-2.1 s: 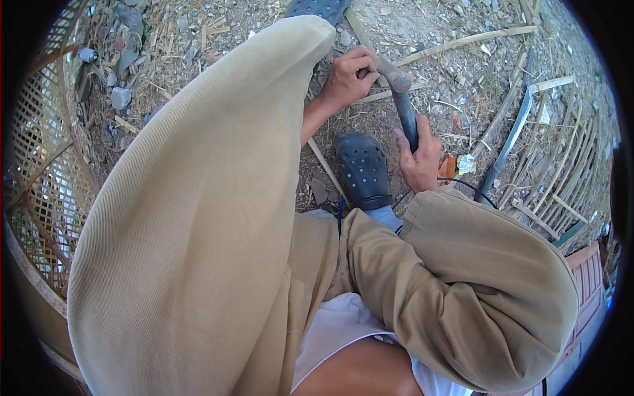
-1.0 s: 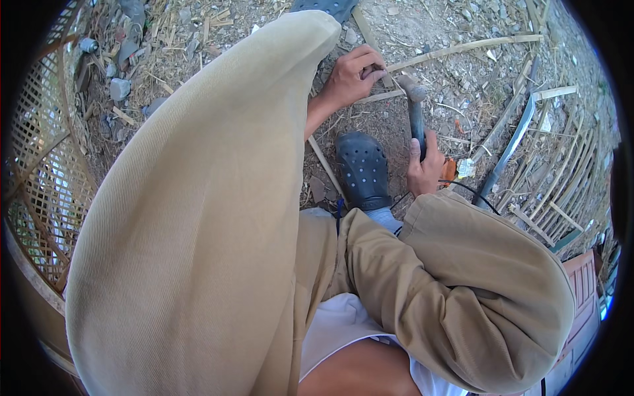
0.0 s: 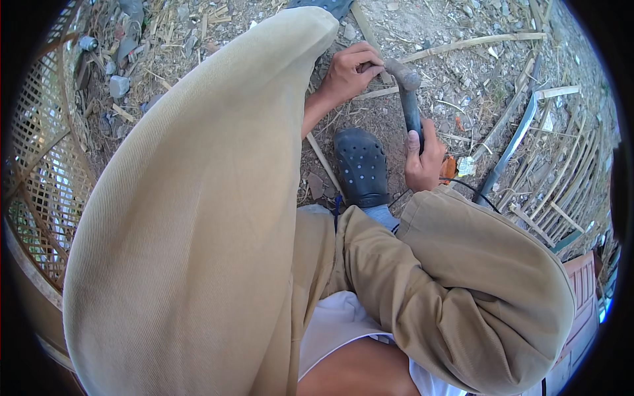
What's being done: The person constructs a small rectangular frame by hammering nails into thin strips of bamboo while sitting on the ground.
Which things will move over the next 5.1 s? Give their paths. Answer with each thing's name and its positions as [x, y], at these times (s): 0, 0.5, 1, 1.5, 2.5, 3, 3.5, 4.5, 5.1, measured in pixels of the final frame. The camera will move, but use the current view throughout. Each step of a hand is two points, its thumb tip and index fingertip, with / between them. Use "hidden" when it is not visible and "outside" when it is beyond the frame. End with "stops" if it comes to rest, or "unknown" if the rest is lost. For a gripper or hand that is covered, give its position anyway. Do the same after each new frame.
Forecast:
claw hammer with dark handle: [410, 105] [409, 102] [406, 105] [403, 104] [420, 103] [421, 111] [420, 115] [446, 127] [446, 127]
right hand: [408, 127]/[411, 122] [411, 124]/[409, 122] [407, 126]/[409, 122] [407, 128]/[409, 127] [419, 126]/[418, 127] [411, 127]/[418, 132] [411, 131]/[420, 134] [420, 108]/[426, 97] [393, 77]/[396, 72]

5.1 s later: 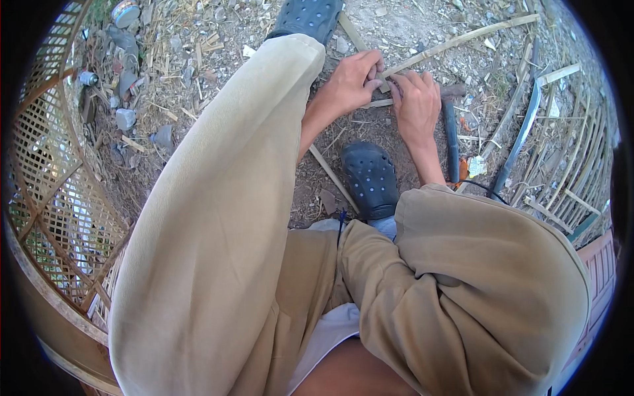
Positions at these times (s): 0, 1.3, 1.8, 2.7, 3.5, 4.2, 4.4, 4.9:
right hand: [393, 84]/[396, 79] [444, 115]/[456, 107] [400, 97]/[399, 93] [387, 79]/[391, 68] [390, 77]/[395, 66] [386, 73]/[385, 62] [409, 66]/[411, 54] [388, 78]/[396, 63]

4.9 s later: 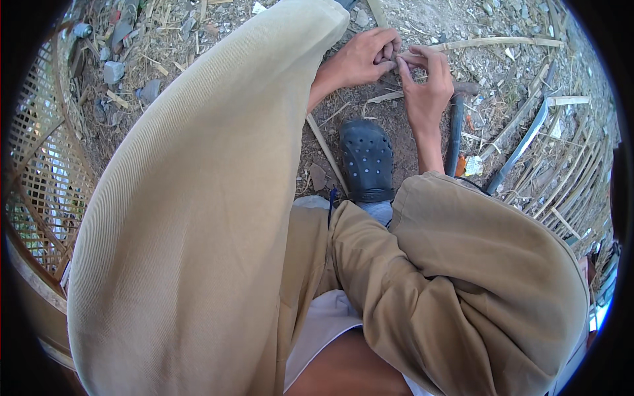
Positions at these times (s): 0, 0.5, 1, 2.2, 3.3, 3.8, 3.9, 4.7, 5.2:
long thin bamboo strip: [475, 42] [473, 42] [474, 42] [454, 43] [443, 43] [440, 43] [440, 43] [451, 47] [475, 43]
left hand: [392, 65]/[396, 48] [390, 64]/[401, 48] [394, 67]/[401, 57] [383, 41]/[382, 33] [380, 55]/[383, 48] [384, 57]/[386, 49] [384, 58]/[386, 50] [389, 60]/[380, 52] [393, 61]/[385, 52]
right hand: [402, 61]/[414, 48] [398, 60]/[406, 45] [396, 65]/[407, 46] [391, 73]/[394, 65] [390, 76]/[393, 63] [389, 76]/[392, 62] [388, 76]/[392, 62] [444, 116]/[458, 111] [449, 135]/[452, 134]

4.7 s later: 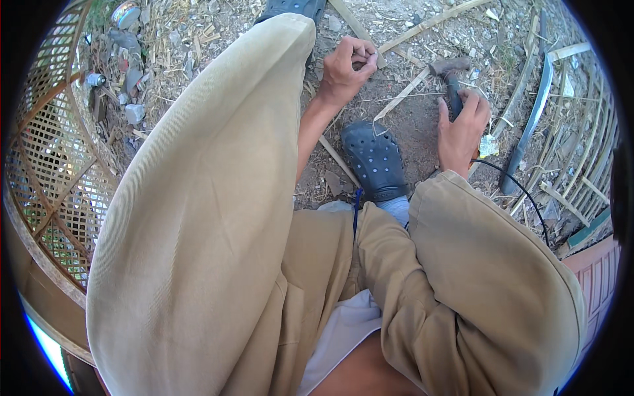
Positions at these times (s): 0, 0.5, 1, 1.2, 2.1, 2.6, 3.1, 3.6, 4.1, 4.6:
claw hammer with dark handle: [455, 99] [463, 97] [427, 93] [417, 94] [418, 95] [414, 92] [415, 92] [417, 90] stops
long thin bamboo strip: [428, 24] [430, 8] [421, 12] [415, 11] [418, 11] [418, 12] [417, 14] [416, 11] [422, 10] [421, 14]
left hand: [373, 56]/[359, 51] [377, 55]/[365, 49] stops
right hand: [443, 99]/[456, 89] [456, 117]/[460, 115] [433, 105]/[423, 119] [421, 108]/[417, 116] [420, 107]/[419, 117] [419, 106]/[417, 118] [424, 105]/[422, 120] [421, 103]/[420, 115] [421, 102]/[420, 116] [422, 96]/[424, 111]

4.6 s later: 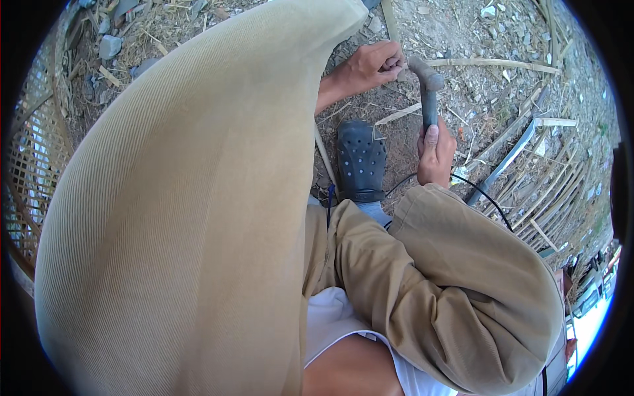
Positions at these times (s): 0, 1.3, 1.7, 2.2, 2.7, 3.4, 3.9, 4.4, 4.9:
claw hammer with dark handle: [430, 109] [430, 111] [434, 108] [436, 113] [428, 118] [424, 115] [424, 117] [424, 116] [415, 120]
left hand: [399, 69]/[396, 59] [399, 67]/[399, 58] [400, 70]/[405, 52] [386, 66]/[373, 59] [372, 70]/[357, 50] [402, 54]/[394, 46] [396, 42]/[392, 34] [396, 42]/[389, 34] [381, 66]/[363, 63]
right hand: [431, 117]/[422, 130] [433, 118]/[424, 129] [437, 121]/[424, 132] [425, 124]/[424, 135] [413, 124]/[415, 134] [409, 124]/[411, 129] [409, 124]/[411, 127] [409, 122]/[410, 128] [409, 139]/[418, 136]

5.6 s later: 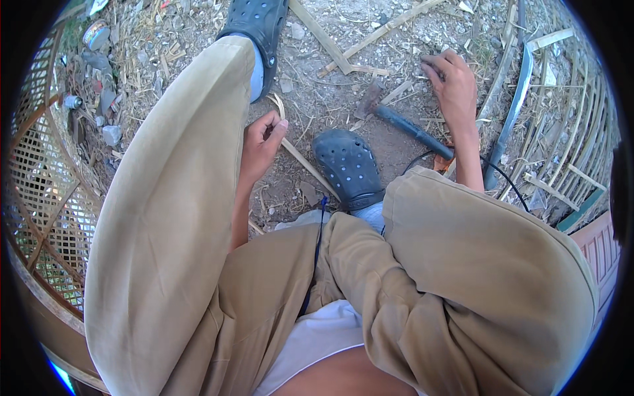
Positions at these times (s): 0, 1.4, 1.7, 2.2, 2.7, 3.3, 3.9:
left hand: [285, 123]/[277, 138] [290, 120]/[285, 131] [314, 135]/[303, 134] [366, 115]/[372, 111] [343, 126]/[344, 122] [254, 146]/[254, 141] [191, 169]/[192, 167]
right hand: [427, 67]/[427, 59] [442, 80]/[441, 77] [451, 90]/[455, 87] [385, 115]/[385, 112] [351, 122]/[354, 118] outside unknown

